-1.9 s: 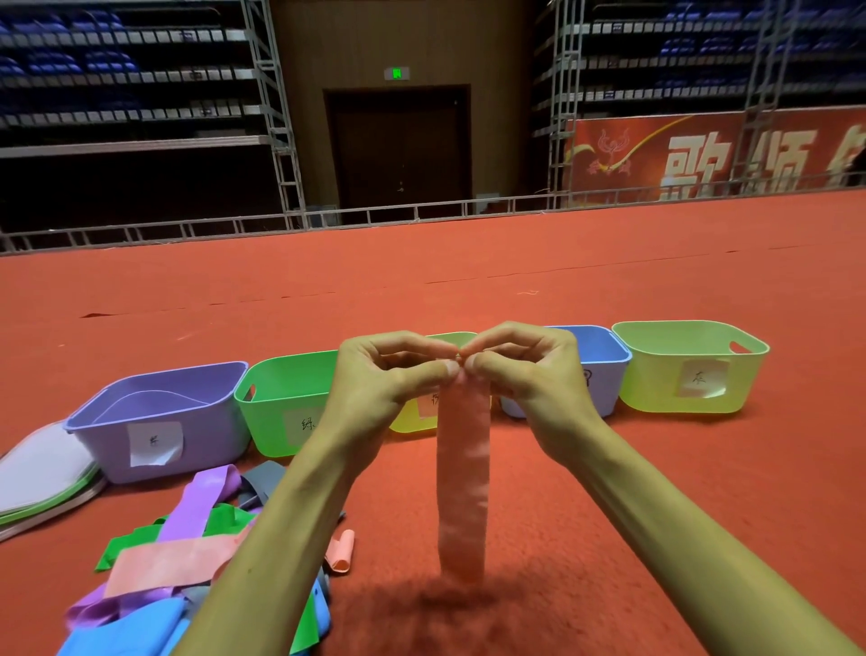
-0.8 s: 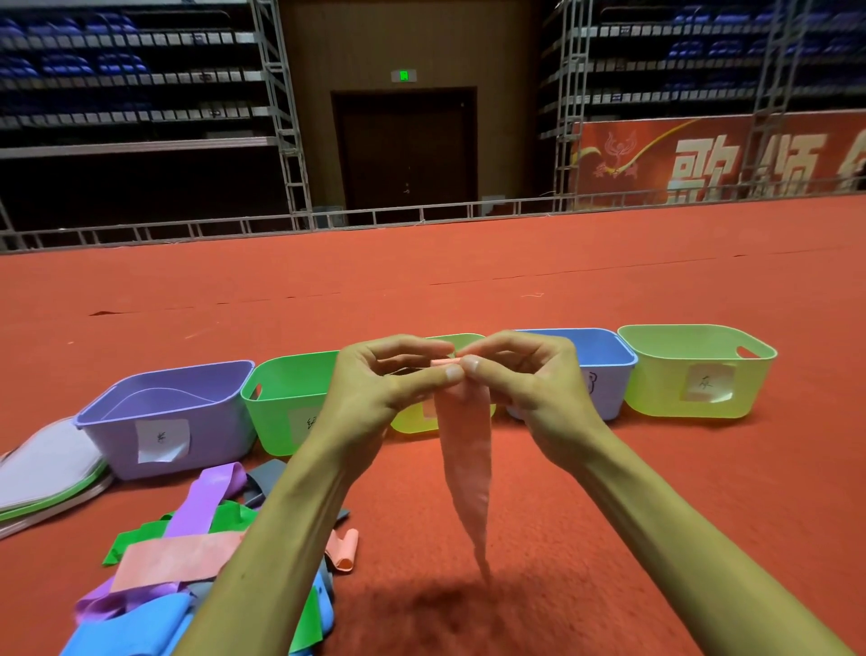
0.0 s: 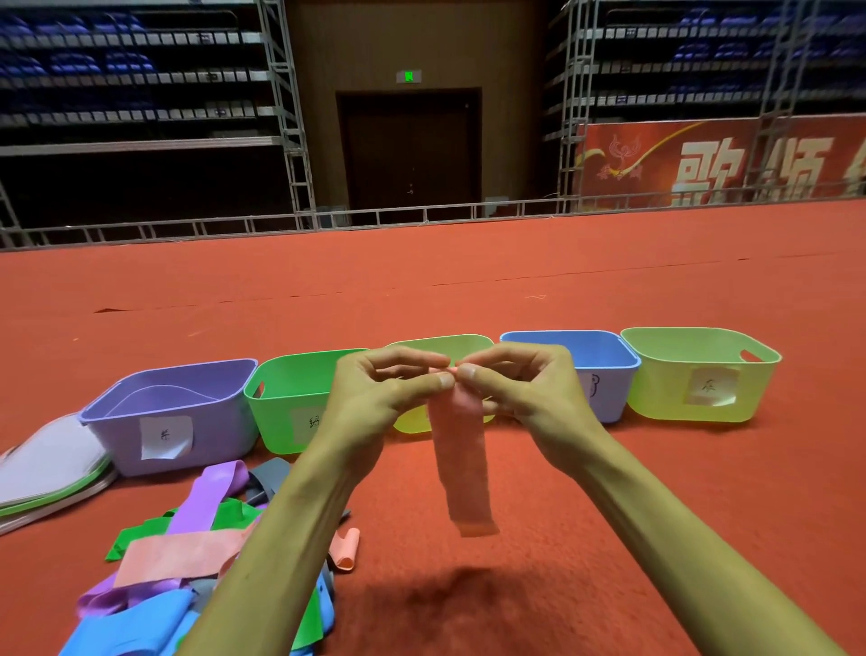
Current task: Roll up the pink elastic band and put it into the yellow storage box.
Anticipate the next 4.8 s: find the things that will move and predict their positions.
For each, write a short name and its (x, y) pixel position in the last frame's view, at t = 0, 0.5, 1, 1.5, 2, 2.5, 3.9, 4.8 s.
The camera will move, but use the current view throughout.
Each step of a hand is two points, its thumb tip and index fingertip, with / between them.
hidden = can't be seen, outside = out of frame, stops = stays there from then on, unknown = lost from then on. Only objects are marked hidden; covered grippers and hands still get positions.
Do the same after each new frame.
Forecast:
pink elastic band: (461, 453) (450, 476) (466, 442) (444, 451) (459, 439) (443, 443) (464, 439) (466, 440)
left hand: (454, 384)/(448, 365) (449, 375)/(450, 366) (446, 373)/(444, 345) (440, 362)/(443, 347) (447, 370)/(439, 336) (437, 371)/(440, 354) (451, 366)/(449, 346) (450, 368)/(451, 355)
right hand: (465, 372)/(464, 370) (464, 375)/(463, 361) (469, 358)/(463, 354) (463, 355)/(463, 335) (464, 353)/(460, 347) (463, 368)/(462, 345) (481, 358)/(469, 351) (471, 358)/(464, 353)

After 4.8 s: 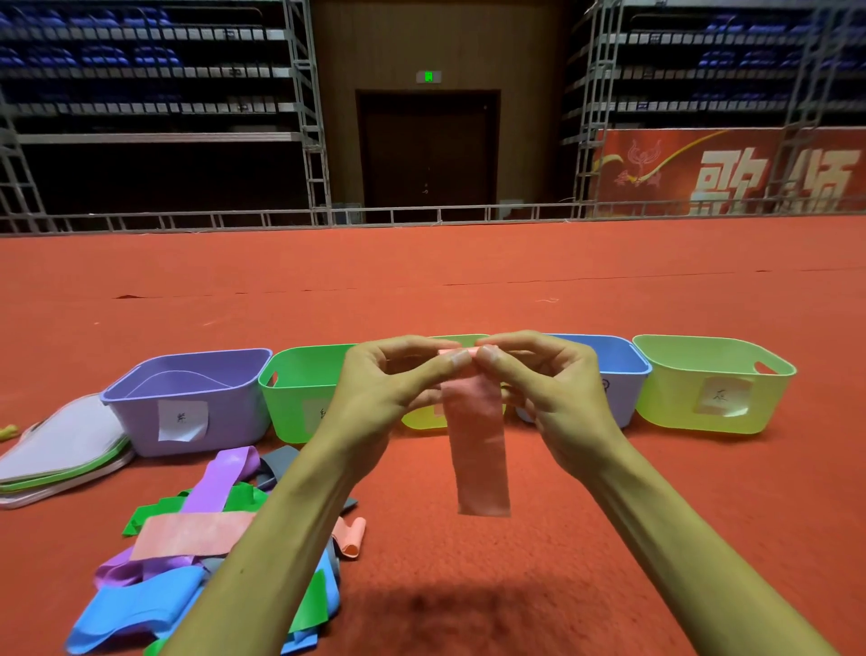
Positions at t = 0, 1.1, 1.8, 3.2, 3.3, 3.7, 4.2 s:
pink elastic band: (478, 433) (467, 421) (469, 409) (467, 403) (464, 406) (459, 407) (468, 407)
left hand: (466, 361)/(466, 350) (470, 366)/(474, 359) (469, 358)/(472, 352) (454, 355)/(464, 359) (456, 357)/(466, 360) (456, 379)/(457, 356) (464, 371)/(470, 373)
right hand: (486, 353)/(479, 348) (492, 361)/(481, 351) (492, 357)/(481, 347) (493, 360)/(482, 349) (493, 367)/(482, 347) (496, 363)/(479, 359) (496, 379)/(488, 361)

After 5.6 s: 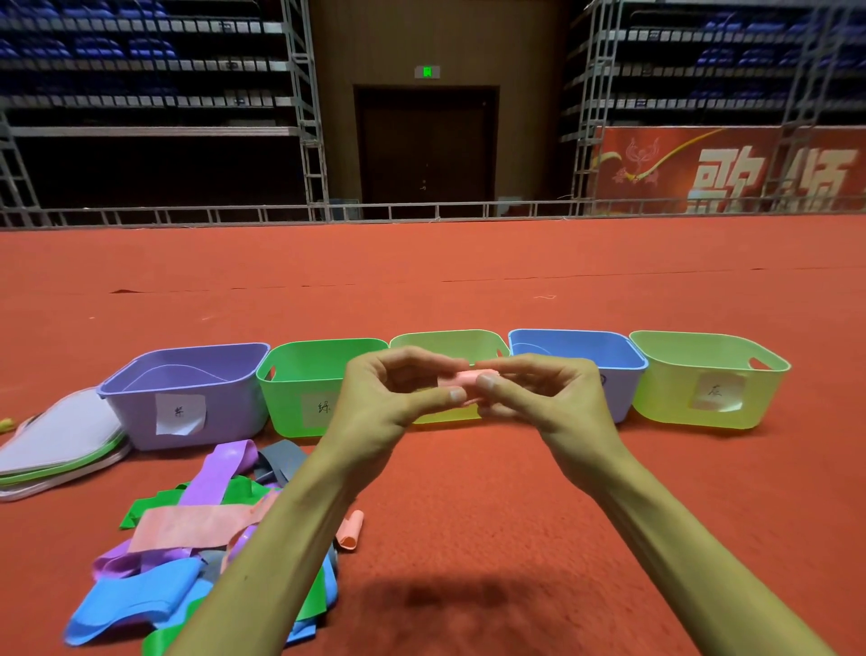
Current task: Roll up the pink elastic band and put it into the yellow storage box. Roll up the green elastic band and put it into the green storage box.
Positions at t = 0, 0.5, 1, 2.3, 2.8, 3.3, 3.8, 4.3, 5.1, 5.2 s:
pink elastic band: (468, 383) (456, 423) (457, 418) hidden hidden hidden hidden hidden hidden hidden
green elastic band: (313, 598) (313, 598) (313, 598) (313, 598) (313, 598) (313, 598) (215, 580) (186, 541) (444, 401) (450, 394)
left hand: (465, 399)/(458, 369) (456, 443)/(449, 417) (450, 437)/(445, 411) unknown
right hand: (483, 382)/(477, 368) (461, 433)/(467, 407) (464, 436)/(467, 415) unknown

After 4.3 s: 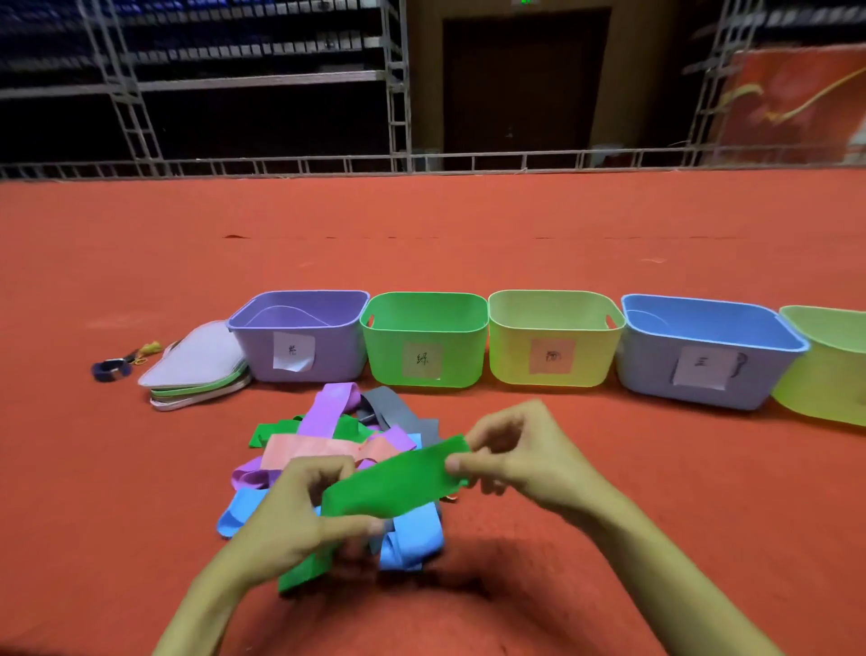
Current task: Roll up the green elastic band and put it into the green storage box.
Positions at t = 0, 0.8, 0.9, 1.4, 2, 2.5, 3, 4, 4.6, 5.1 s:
green elastic band: (372, 494) (607, 382) (616, 379) (626, 388) (665, 386) (690, 388) (644, 403) (690, 408) (683, 386) (702, 405)
left hand: (385, 538)/(356, 518) (445, 413)/(438, 404) (439, 395)/(425, 401) (490, 455)/(481, 446) (662, 240)/(667, 252) (643, 254)/(644, 241) (665, 252)/(650, 265) (671, 282)/(662, 250) (684, 274)/(665, 248) (699, 265)/(674, 259)
right hand: (448, 471)/(464, 465) (854, 382)/(797, 370) outside/(809, 374) (709, 274)/(703, 276) (687, 236)/(661, 229) (670, 246)/(668, 227) (670, 263)/(661, 246) (665, 269)/(677, 249) (689, 261)/(677, 261) (678, 269)/(675, 252)

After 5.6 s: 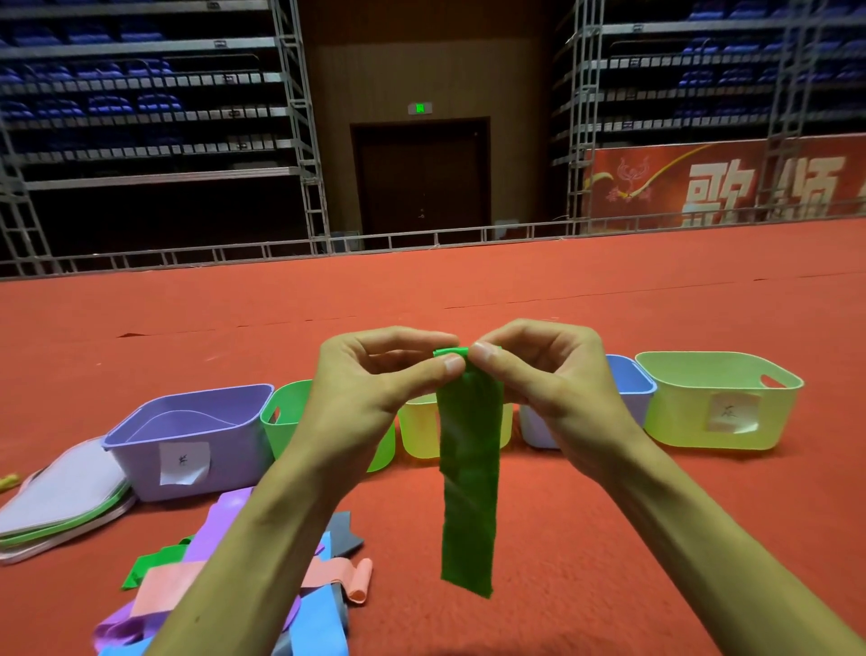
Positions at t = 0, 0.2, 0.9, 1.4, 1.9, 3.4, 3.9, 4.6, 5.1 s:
green elastic band: (471, 471) (488, 477) (474, 466) (475, 463) (484, 452) (470, 441) (486, 450) (476, 444) (477, 443)
left hand: (458, 368)/(457, 344) (475, 362)/(469, 349) (464, 363)/(461, 341) (465, 357)/(470, 349) (468, 366)/(460, 337) (458, 364)/(454, 351) (458, 355)/(460, 347) (475, 367)/(466, 343) (472, 364)/(474, 349)
right hand: (477, 351)/(471, 355) (477, 355)/(473, 353) (483, 351)/(473, 352) (486, 361)/(478, 342) (482, 346)/(471, 345) (473, 347)/(474, 347) (484, 359)/(482, 345) (495, 357)/(481, 358) (500, 375)/(490, 342)

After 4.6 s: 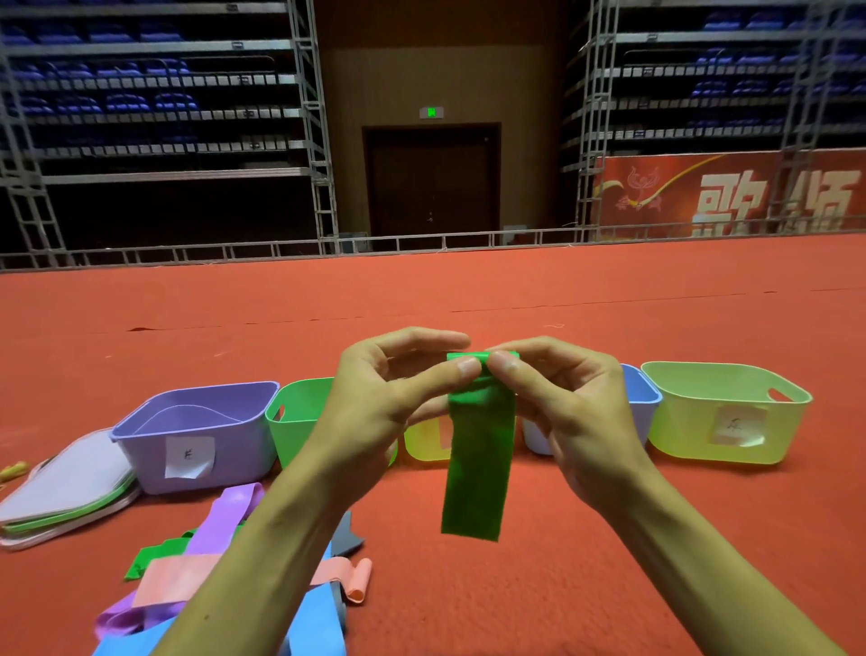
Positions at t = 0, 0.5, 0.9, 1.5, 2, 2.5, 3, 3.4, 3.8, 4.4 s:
green elastic band: (479, 446) (480, 445) (492, 444) (478, 437) (501, 437) (493, 436) (508, 434) (498, 429) (495, 431) (488, 429)
left hand: (481, 369)/(472, 346) (478, 367)/(480, 351) (481, 373)/(476, 347) (485, 368)/(484, 348) (490, 380)/(486, 349) (494, 383)/(493, 363) (494, 392)/(490, 355) (485, 372)/(486, 365) (486, 397)/(479, 367) (476, 381)/(480, 379)
right hand: (500, 360)/(486, 361) (505, 378)/(496, 345) (517, 363)/(502, 353) (511, 381)/(505, 341) (526, 372)/(513, 349) (513, 387)/(510, 357) (513, 364)/(509, 366) (508, 377)/(508, 359) (500, 391)/(491, 375) (495, 393)/(485, 377)

